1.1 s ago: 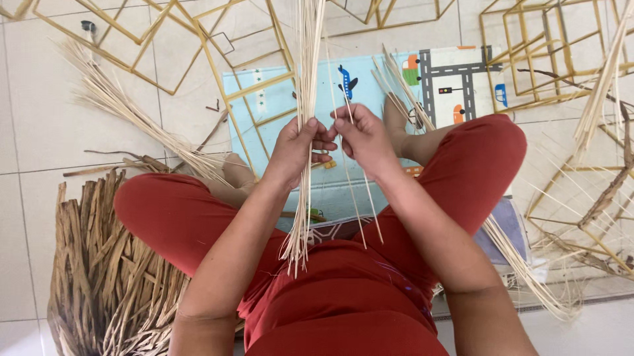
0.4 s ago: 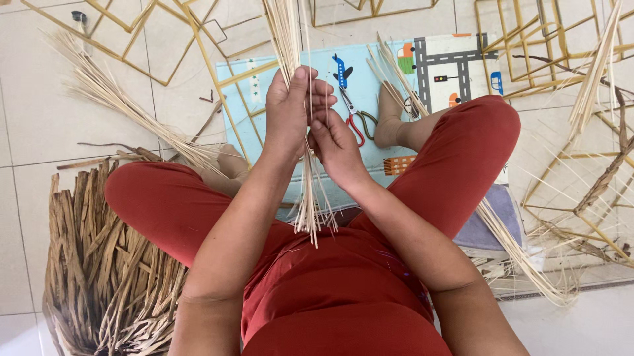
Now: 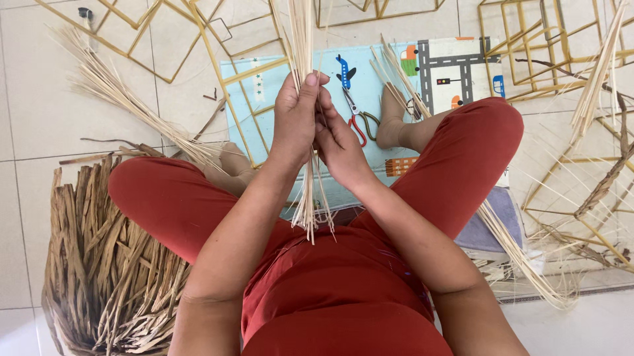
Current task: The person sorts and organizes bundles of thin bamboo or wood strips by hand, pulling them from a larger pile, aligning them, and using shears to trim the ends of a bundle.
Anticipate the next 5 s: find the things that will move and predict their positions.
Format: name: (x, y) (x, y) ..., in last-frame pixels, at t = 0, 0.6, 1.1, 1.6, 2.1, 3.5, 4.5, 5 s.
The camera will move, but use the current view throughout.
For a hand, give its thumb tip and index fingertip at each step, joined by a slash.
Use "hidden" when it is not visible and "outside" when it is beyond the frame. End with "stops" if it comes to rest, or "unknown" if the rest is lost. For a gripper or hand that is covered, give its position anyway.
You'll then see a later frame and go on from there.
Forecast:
bundle of thin pale bamboo strips: (306, 104) (294, 99) (249, 87) (235, 83) (255, 144) (235, 165) (230, 171) (272, 165)
red and green handled shears: (358, 117) (358, 117) (358, 117) (358, 117) (358, 122) (328, 88) (353, 137) (345, 142)
left hand: (311, 74)/(324, 80) (291, 68)/(308, 73) (233, 54)/(256, 63) (217, 57)/(239, 71) (262, 142)/(261, 157) (241, 161)/(247, 176) (236, 156)/(245, 169) (283, 156)/(276, 163)
right hand: (318, 125)/(307, 115) (307, 171)/(302, 159) (304, 165)/(308, 166) (312, 171)/(309, 178) (339, 147)/(344, 148) (326, 98)/(321, 94) (346, 147)/(356, 141) (289, 137)/(280, 128)

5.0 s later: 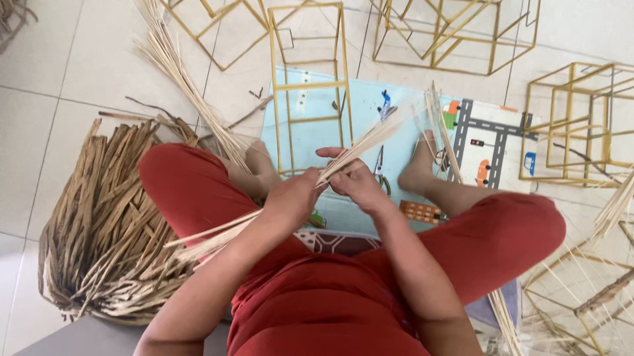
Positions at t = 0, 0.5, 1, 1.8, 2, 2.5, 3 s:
bundle of thin pale bamboo strips: (307, 188) (327, 171) (309, 152) (315, 154) (312, 144) (339, 142) (337, 171)
left hand: (319, 182)/(311, 186) (319, 183)/(321, 193) (309, 157)/(313, 166) (309, 159)/(317, 169) (308, 151)/(319, 158) (333, 152)/(343, 141) (340, 173)/(343, 164)
right hand: (332, 167)/(325, 156) (334, 152)/(336, 158) (324, 165)/(325, 163) (319, 178)/(322, 179) (317, 170)/(319, 169) (347, 150)/(340, 146) (348, 170)/(350, 169)

